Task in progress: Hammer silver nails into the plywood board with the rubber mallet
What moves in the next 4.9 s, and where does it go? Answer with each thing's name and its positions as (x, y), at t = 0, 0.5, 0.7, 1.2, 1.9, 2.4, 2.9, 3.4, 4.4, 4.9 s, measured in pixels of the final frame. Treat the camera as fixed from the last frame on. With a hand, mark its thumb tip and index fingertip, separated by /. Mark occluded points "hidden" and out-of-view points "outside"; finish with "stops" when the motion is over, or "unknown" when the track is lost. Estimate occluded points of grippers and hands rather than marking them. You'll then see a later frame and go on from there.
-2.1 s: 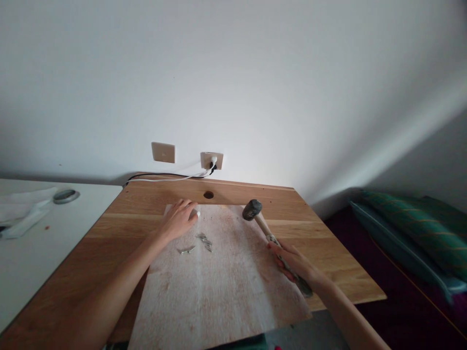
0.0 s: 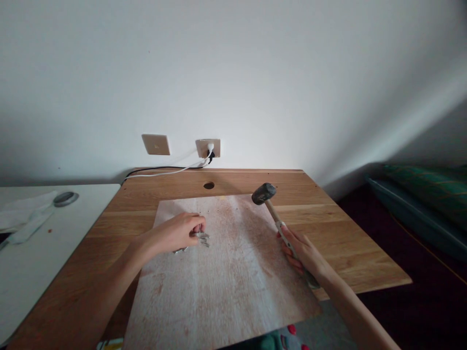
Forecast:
rubber mallet: (277, 222) (277, 221) (279, 221) (279, 221) (279, 220) (279, 224) (280, 224) (279, 223) (281, 227) (286, 227)
silver nail: hidden hidden hidden hidden (227, 232) (244, 206) (247, 205) stops
left hand: (190, 236)/(197, 235) (178, 253)/(186, 253) (189, 245)/(202, 246) (187, 243)/(197, 247) (224, 233)/(234, 237) (241, 208)/(246, 208) (245, 206)/(251, 207) (245, 208)/(251, 204) (242, 209)/(250, 199) (244, 210)/(250, 199)
right hand: (277, 225)/(277, 237) (279, 225)/(278, 237) (279, 224)/(277, 237) (279, 225)/(280, 238) (281, 224)/(279, 237) (280, 225)/(280, 239) (282, 227)/(289, 246) (282, 227)/(285, 243) (283, 236)/(290, 246) (287, 238)/(291, 250)

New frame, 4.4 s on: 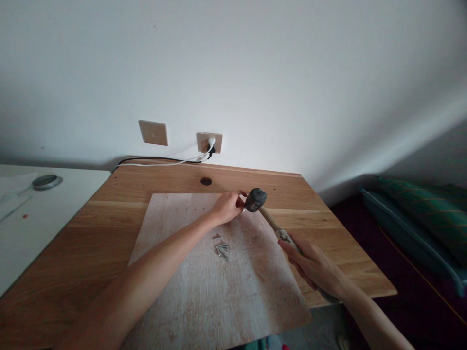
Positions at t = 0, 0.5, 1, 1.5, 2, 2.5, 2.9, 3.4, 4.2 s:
rubber mallet: (277, 230) (283, 231) (282, 239) (281, 238) (281, 238) (282, 238) (274, 232) (264, 228) (265, 233)
silver nail: hidden hidden hidden (229, 217) (232, 207) (236, 207) (232, 205) stops
left hand: (238, 208)/(248, 199) (241, 210)/(247, 200) (217, 237)/(224, 236) (224, 215)/(231, 218) (228, 208)/(234, 210) (232, 207)/(239, 210) (228, 206)/(234, 206) (227, 208)/(237, 197) (227, 208)/(238, 198)
right hand: (280, 240)/(285, 251) (283, 242)/(285, 254) (283, 248)/(282, 258) (282, 247)/(282, 258) (283, 247)/(281, 257) (283, 247)/(282, 258) (277, 242)/(280, 257) (266, 240)/(269, 253) (266, 244)/(269, 258)

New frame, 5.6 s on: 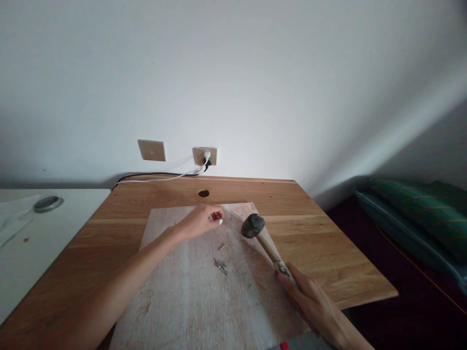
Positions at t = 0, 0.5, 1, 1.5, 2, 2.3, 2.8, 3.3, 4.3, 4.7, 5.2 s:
rubber mallet: (275, 258) (276, 260) (272, 248) (253, 236) (254, 239) (266, 259) (266, 258) (267, 258) (267, 258) (255, 241) (242, 235)
left hand: (220, 221)/(224, 223) (219, 217)/(223, 219) (217, 219)/(224, 214) (217, 219)/(226, 205) (217, 219)/(225, 207) (218, 238)/(213, 236) (213, 241)/(225, 244) (208, 217)/(212, 217) (209, 218)/(212, 219) (209, 219)/(215, 209) (207, 221)/(215, 203)
right hand: (278, 272)/(275, 279) (277, 273)/(278, 284) (274, 261)/(273, 275) (253, 247)/(260, 260) (256, 253)/(261, 265) (267, 270)/(271, 285) (266, 271)/(268, 284) unknown

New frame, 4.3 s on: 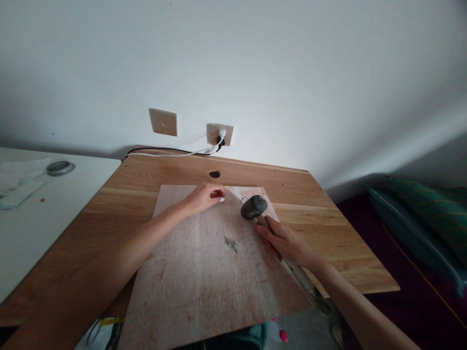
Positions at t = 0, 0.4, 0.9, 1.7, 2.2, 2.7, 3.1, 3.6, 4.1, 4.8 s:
rubber mallet: (278, 242) (268, 225) (254, 218) (265, 238) (265, 238) (265, 238) (263, 237) (247, 218) (247, 218) (254, 224)
silver nail: hidden hidden hidden hidden (222, 212) (212, 197) stops
left hand: (220, 198)/(223, 200) (219, 199)/(226, 190) (217, 201)/(227, 184) (230, 245)/(231, 248) (219, 213)/(225, 215) (209, 199)/(214, 200) (209, 200)/(215, 200) (208, 200)/(217, 185) stops
right hand: (256, 225)/(265, 234) (250, 209)/(251, 220) (237, 203)/(243, 213) (246, 221)/(250, 230) (247, 220)/(253, 231) (246, 220)/(253, 230) (244, 219)/(251, 230) (228, 203)/(234, 213) (228, 202)/(235, 212) (236, 208)/(242, 219)

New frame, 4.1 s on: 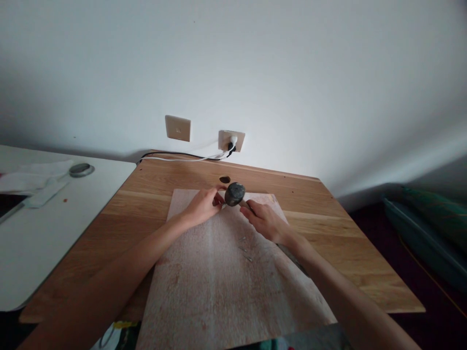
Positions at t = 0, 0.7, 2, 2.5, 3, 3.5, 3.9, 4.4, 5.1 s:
rubber mallet: (260, 225) (268, 232) (282, 250) (269, 234) (252, 223) (251, 226) (280, 247) stops
left hand: (219, 204)/(230, 190) (220, 205)/(228, 192) (213, 203)/(217, 204) (211, 204)/(219, 204) (210, 205)/(221, 191) (211, 204)/(221, 193) (212, 206)/(221, 193) (242, 253)/(245, 260) (206, 203)/(210, 204)
right hand: (241, 207)/(249, 218) (250, 214)/(256, 226) (261, 228)/(268, 241) (247, 215)/(250, 226) (232, 208)/(238, 217) (231, 209)/(238, 218) (258, 226)/(267, 238) stops

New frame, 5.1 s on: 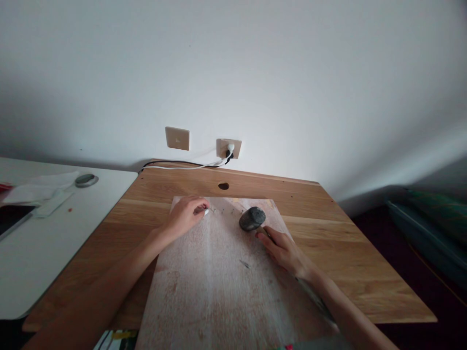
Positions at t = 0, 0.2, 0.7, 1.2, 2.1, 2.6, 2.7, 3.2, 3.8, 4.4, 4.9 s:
rubber mallet: (279, 255) (267, 249) (238, 230) (240, 233) (273, 253) (272, 254) (272, 253) (246, 232) (233, 226) (231, 226) (230, 229)
silver nail: hidden hidden hidden hidden (221, 232) (197, 211) stops
left hand: (204, 210)/(209, 211) (203, 212)/(208, 212) (202, 213)/(210, 198) (202, 213)/(210, 198) (218, 234)/(226, 239) (195, 211)/(201, 210) (194, 211)/(200, 210) (195, 211)/(199, 213) (195, 213)/(199, 208) (195, 213)/(201, 199) (194, 213)/(200, 203)
right hand: (257, 234)/(265, 246) (246, 229)/(253, 241) (220, 215)/(227, 223) (220, 216)/(228, 224) (250, 232)/(257, 245) (250, 232)/(259, 245) (250, 232)/(259, 245) (228, 219)/(233, 229) (215, 211)/(219, 221) (212, 211)/(219, 221) (211, 215)/(220, 223)

